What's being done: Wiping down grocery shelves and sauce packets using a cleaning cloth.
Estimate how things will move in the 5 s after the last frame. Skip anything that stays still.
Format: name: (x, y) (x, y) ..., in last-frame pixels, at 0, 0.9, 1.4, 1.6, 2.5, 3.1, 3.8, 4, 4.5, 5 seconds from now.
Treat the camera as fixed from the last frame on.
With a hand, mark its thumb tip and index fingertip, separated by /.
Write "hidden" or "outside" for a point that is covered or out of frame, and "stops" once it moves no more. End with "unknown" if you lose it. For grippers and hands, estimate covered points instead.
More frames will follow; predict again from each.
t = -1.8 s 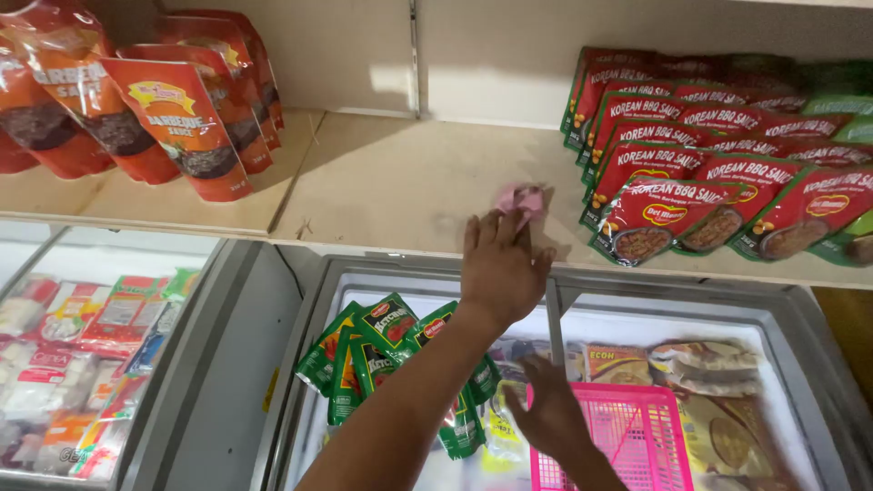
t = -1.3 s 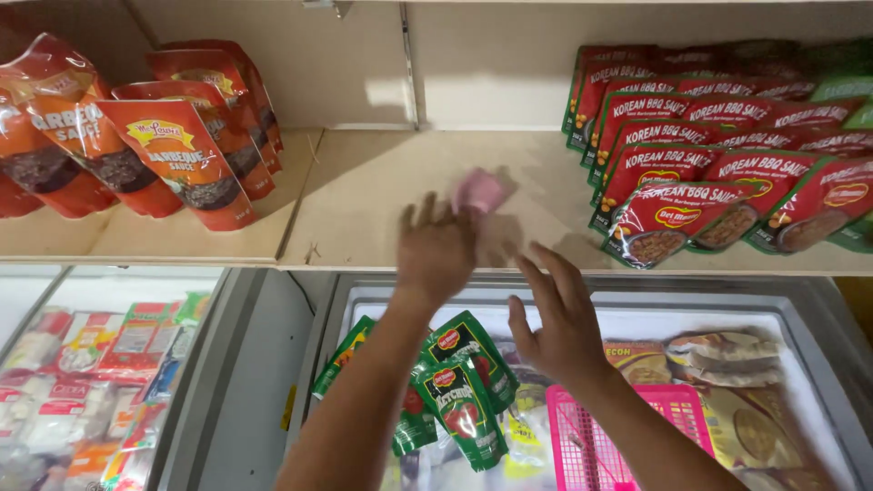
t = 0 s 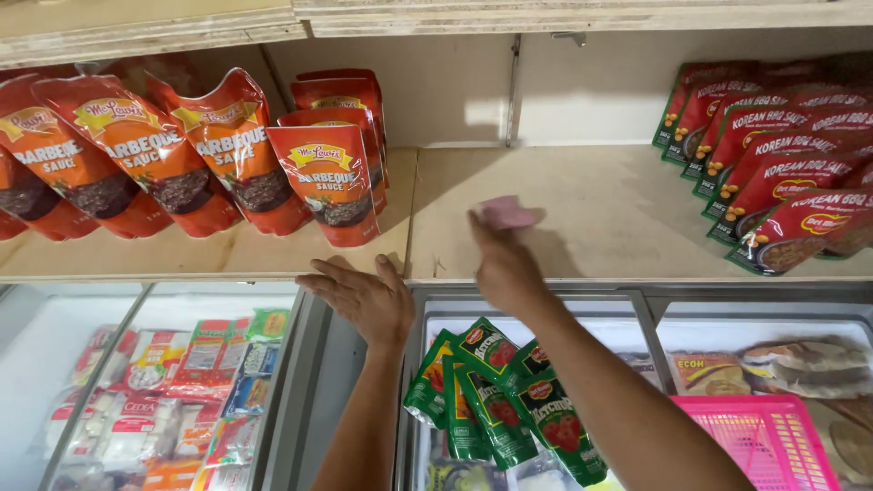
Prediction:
pink cleaning cloth: (505, 214) (645, 208) (414, 245) (514, 236) (445, 266) (535, 166) (560, 165) (419, 236) (443, 166) (466, 135)
left hand: (381, 258)/(312, 266) (400, 270)/(315, 264) (400, 270)/(318, 260) (401, 272)/(318, 263) (402, 273)/(321, 264) (402, 273)/(320, 262) (400, 275)/(318, 266) stops
right hand: (489, 263)/(473, 211) (622, 228)/(611, 223) (430, 262)/(405, 250) (532, 218)/(519, 200) (476, 278)/(454, 260) (517, 199)/(510, 177) (534, 195)/(530, 175) (449, 236)/(431, 227) (441, 194)/(434, 193) (459, 149)/(450, 136)

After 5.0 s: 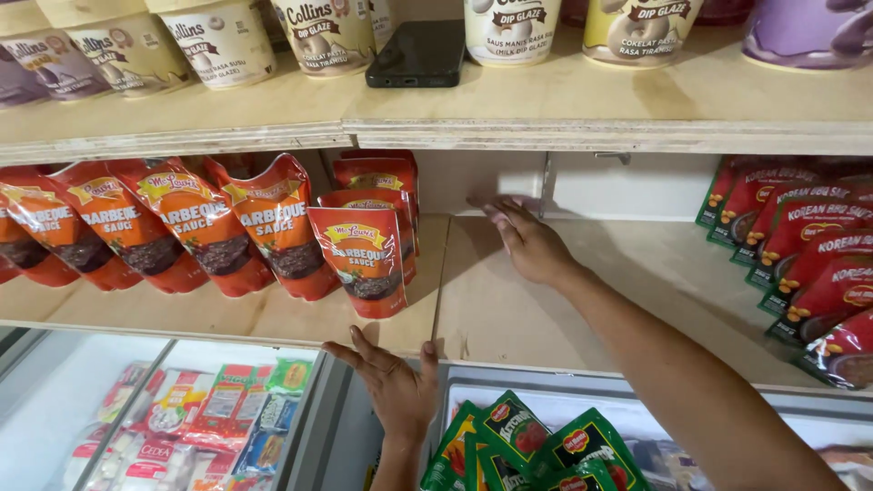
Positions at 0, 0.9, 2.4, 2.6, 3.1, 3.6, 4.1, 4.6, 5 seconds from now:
pink cleaning cloth: (505, 207) (489, 207) (690, 279) (506, 313) (527, 260) (519, 274) (555, 271) (543, 266) (543, 269)
left hand: (427, 343)/(347, 330) (428, 343)/(347, 330) (430, 349)/(348, 338) (430, 346)/(352, 334) (433, 347)/(354, 333) (433, 348)/(353, 335) (455, 336)/(441, 326) (444, 265)/(445, 269) (442, 281)/(442, 283)
right hand: (497, 221)/(488, 207) (484, 230)/(476, 225) (643, 307)/(652, 287) (502, 365)/(493, 333) (514, 305)/(504, 277) (515, 312)/(498, 296) (545, 310)/(542, 279) stops

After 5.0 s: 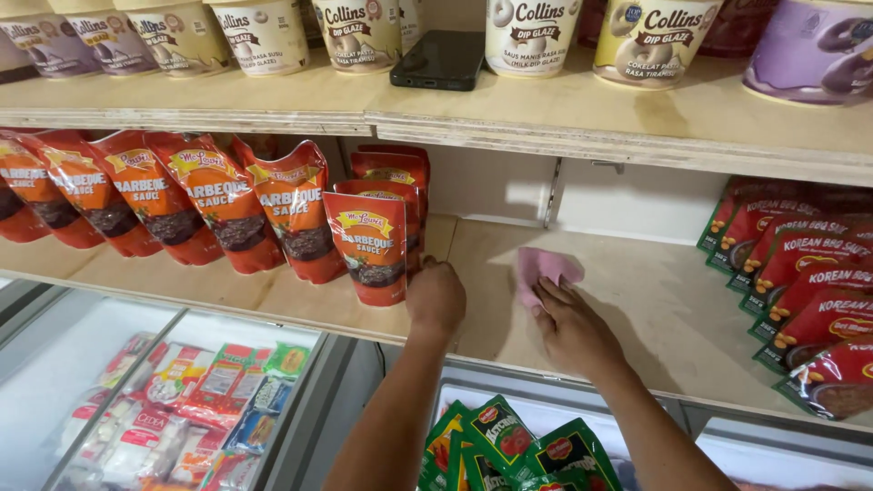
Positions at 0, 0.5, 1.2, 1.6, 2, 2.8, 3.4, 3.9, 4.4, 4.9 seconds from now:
pink cleaning cloth: (544, 274) (446, 329) (464, 223) (452, 350) (543, 354) outside outside outside hidden hidden
left hand: (446, 276)/(446, 278) (457, 381)/(442, 378) (449, 358)/(449, 345) (435, 361)/(437, 358) (449, 355)/(450, 345) outside outside outside outside outside
right hand: (538, 310)/(539, 286) (467, 372)/(451, 340) (464, 251)/(451, 227) (493, 372)/(479, 370) (565, 410)/(547, 382) outside outside outside outside outside

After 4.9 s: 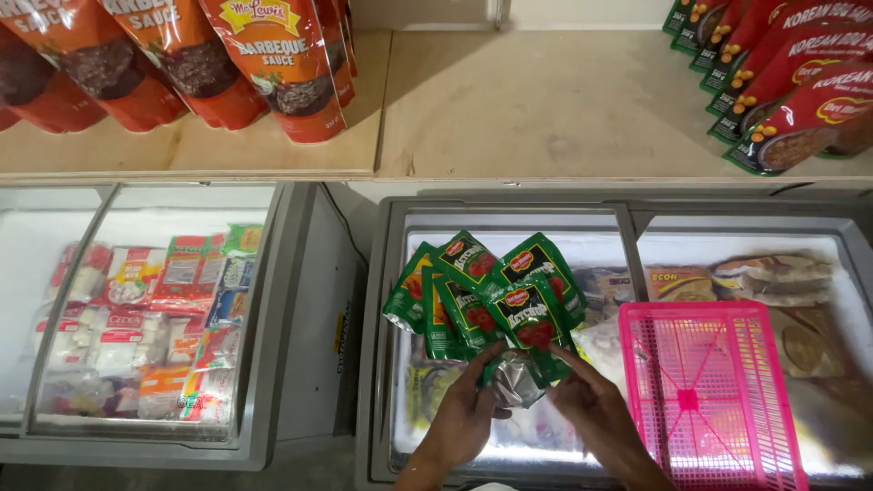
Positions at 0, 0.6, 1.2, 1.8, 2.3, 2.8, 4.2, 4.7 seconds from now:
pink cleaning cloth: hidden hidden hidden hidden hidden hidden (602, 360) (595, 387)
green Del Monte ketchup pouch: (524, 363) (530, 363) (538, 357) (531, 366) (537, 368) (519, 360) (526, 394) (516, 396)
left hand: (490, 390)/(500, 344) (516, 383)/(515, 346) (521, 384)/(506, 335) (505, 384)/(496, 337) (485, 375)/(491, 347) (504, 388)/(490, 339) (456, 376)/(499, 375) (437, 376)/(479, 379)
right hand: (555, 393)/(552, 359) (548, 382)/(539, 358) (567, 378)/(555, 348) (569, 391)/(563, 352) (532, 431)/(525, 398) (532, 428)/(557, 367) (627, 340)/(612, 326) (579, 348)/(562, 352)

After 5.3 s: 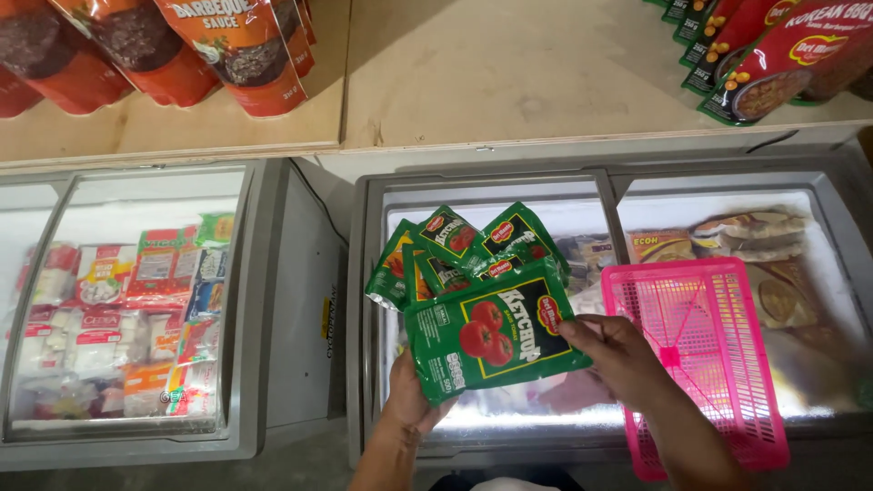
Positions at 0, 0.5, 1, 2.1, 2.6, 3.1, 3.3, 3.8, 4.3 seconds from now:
pink cleaning cloth: (574, 393) (571, 378) (565, 381) (615, 366) (504, 343) (566, 310) (506, 341) (556, 306) hidden
green Del Monte ketchup pouch: (496, 334) (503, 318) (509, 320) (524, 335) (515, 379) (516, 367) (538, 342) (513, 358) (525, 337)
left hand: (419, 338)/(452, 327) (429, 332)/(454, 318) (432, 331)/(457, 322) (472, 376)/(491, 342) (495, 413)/(498, 364) (504, 405)/(508, 372) (494, 392)/(507, 371) (496, 405)/(503, 360) (473, 392)/(512, 347)
right hand: (567, 325)/(551, 328) (579, 311)/(567, 328) (582, 310)/(567, 320) (596, 306)/(586, 300) (535, 360)/(501, 337) (524, 383)/(520, 340) (514, 442)/(488, 404) (533, 365)/(526, 324) (575, 307)/(540, 318)

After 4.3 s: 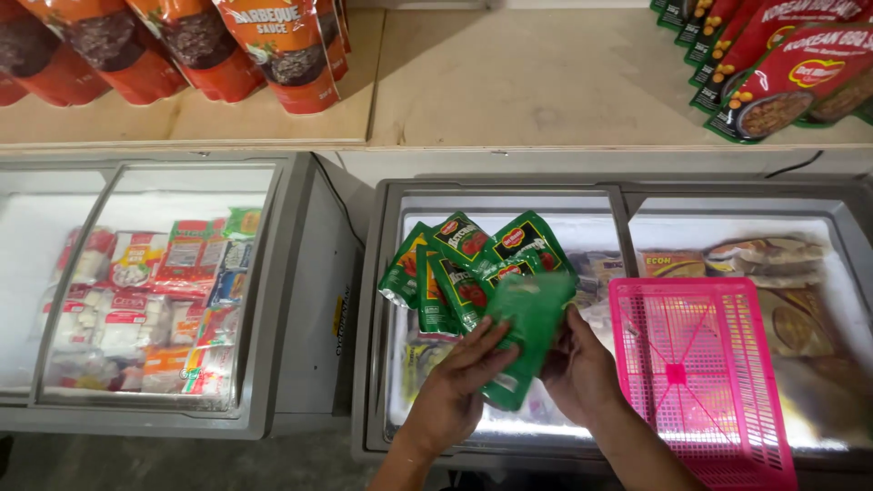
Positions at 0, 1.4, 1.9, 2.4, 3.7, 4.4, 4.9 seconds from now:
pink cleaning cloth: hidden (595, 321) (465, 327) (559, 315) (612, 357) (615, 384) (617, 409)
green Del Monte ketchup pouch: (524, 331) (477, 311) (507, 314) (496, 333) (507, 344) (513, 344) (532, 363)
left hand: (470, 379)/(509, 337) (417, 329)/(460, 306) (444, 354)/(475, 363) (447, 341)/(468, 304) (442, 339)/(452, 312) (445, 336)/(452, 307) (460, 344)/(477, 326)
right hand: (574, 309)/(540, 317) (619, 305)/(597, 287) (472, 422)/(448, 383) (547, 336)/(533, 313) (604, 319)/(584, 315) (598, 353)/(590, 380) (620, 313)/(605, 335)

